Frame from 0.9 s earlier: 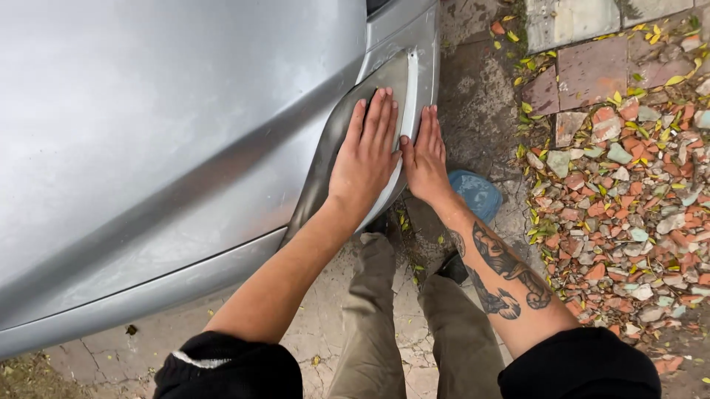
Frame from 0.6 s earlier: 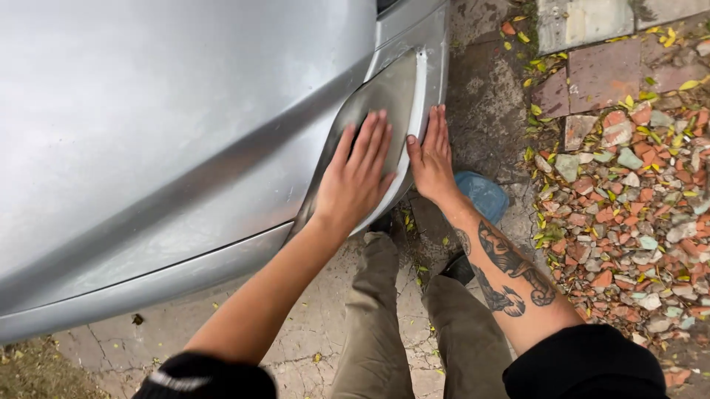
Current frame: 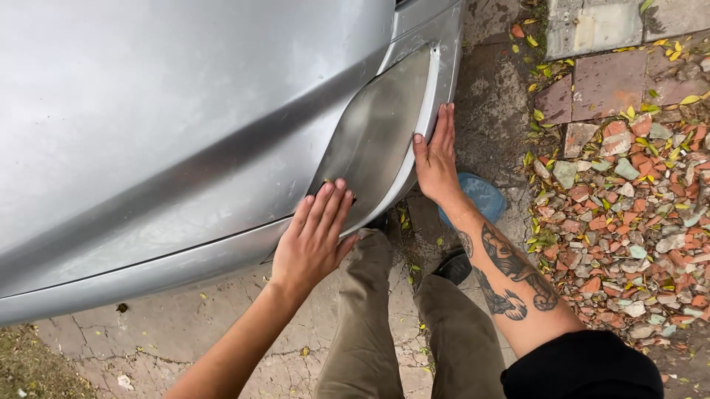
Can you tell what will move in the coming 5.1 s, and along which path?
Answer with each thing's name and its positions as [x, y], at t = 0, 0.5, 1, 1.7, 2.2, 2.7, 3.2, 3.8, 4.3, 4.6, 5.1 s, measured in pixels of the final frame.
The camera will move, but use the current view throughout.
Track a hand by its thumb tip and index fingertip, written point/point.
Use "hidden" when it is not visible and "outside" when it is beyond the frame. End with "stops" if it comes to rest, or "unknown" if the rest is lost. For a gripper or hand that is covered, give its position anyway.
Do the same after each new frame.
small dark piece of sandpaper: [332, 202] [365, 123] [355, 170] [367, 176] hidden hidden hidden [359, 206] hidden hidden hidden
left hand: [366, 225]/[354, 180] [397, 170]/[376, 117] [384, 210]/[373, 154] [381, 222]/[387, 169] [408, 182]/[412, 127] [386, 225]/[399, 168] [392, 204]/[405, 149] [352, 250]/[384, 201] [402, 169]/[410, 113] [401, 175]/[412, 117] [387, 207]/[405, 151]
right hand: [419, 133]/[442, 104] [414, 138]/[438, 108] [416, 135]/[440, 106] [417, 136]/[440, 107] [430, 136]/[443, 111] [424, 135]/[439, 110] [429, 132]/[442, 107] [434, 132]/[446, 107] [424, 136]/[440, 110] stops

